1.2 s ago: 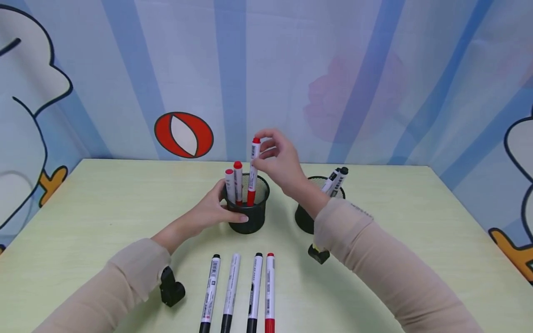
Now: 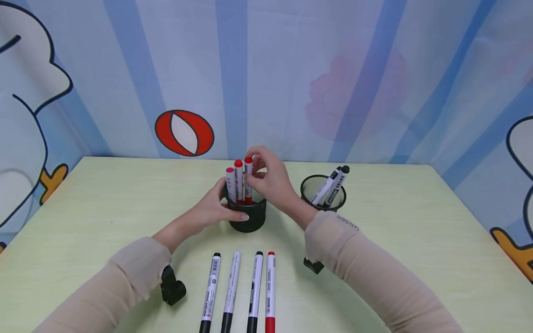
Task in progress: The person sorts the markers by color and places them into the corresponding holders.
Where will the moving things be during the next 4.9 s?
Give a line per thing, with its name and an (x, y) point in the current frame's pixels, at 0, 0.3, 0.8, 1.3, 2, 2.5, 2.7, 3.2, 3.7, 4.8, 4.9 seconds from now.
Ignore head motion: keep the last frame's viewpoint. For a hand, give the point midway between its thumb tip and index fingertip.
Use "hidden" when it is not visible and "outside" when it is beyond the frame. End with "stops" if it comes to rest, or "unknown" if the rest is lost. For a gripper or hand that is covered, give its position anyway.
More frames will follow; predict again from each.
white marker with red cap: (248, 185) (248, 186) (251, 185) (248, 199) stops
right hand: (248, 166) (247, 167) (256, 165) (266, 169) (284, 185) (288, 199) (289, 206) (284, 230) (277, 242) (266, 255) (265, 256)

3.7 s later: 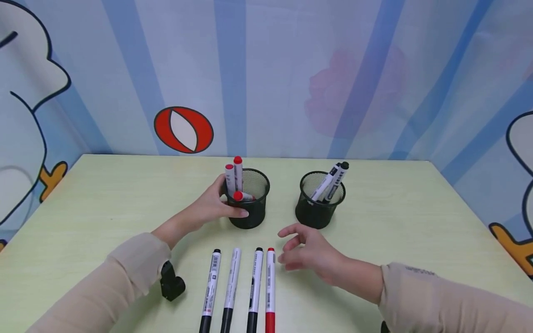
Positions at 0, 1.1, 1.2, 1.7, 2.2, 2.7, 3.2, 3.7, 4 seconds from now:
white marker with red cap: (271, 290) (270, 291) (270, 291) (273, 291) (276, 291) (278, 289) (280, 279) (281, 254) (284, 234)
right hand: (277, 239) (265, 251) (265, 253) (266, 255) (266, 255) (268, 252) (271, 240) (275, 216) (279, 199)

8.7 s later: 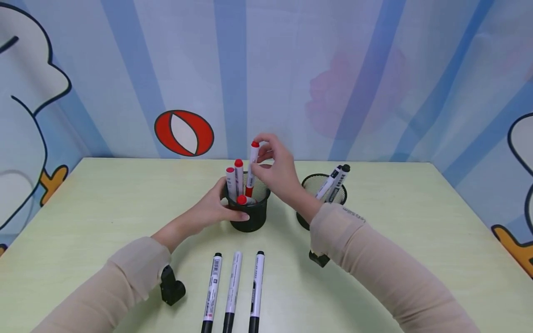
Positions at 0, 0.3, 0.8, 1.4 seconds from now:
white marker with red cap: (252, 170) (248, 176) stops
right hand: (253, 154) (249, 162) (246, 167) (253, 164)

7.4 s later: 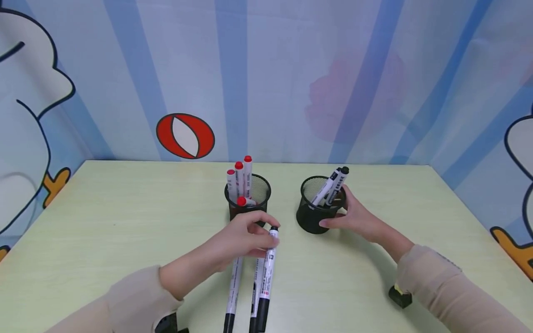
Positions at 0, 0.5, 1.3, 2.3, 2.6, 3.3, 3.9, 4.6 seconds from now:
white marker with black cap: (267, 278) (286, 261) (313, 224) (316, 173) (315, 166) (318, 167) (315, 172) (312, 183)
left hand: (278, 228) (292, 215) (316, 184) (317, 145) (315, 140) (321, 143) (319, 149) (316, 161)

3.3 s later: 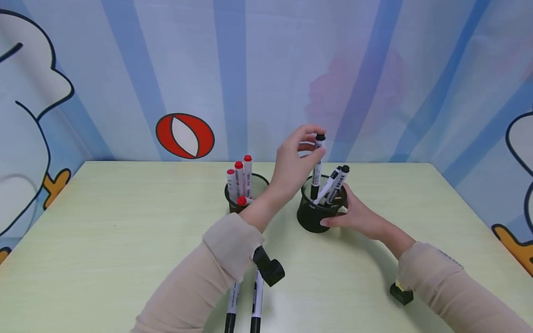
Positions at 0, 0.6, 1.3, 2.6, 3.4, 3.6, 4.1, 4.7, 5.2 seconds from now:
white marker with black cap: (317, 168) (315, 173) (312, 183) (319, 200) stops
left hand: (321, 142) (319, 148) (316, 160) (312, 164) (316, 166) (316, 170) (317, 190) (296, 217) (266, 234)

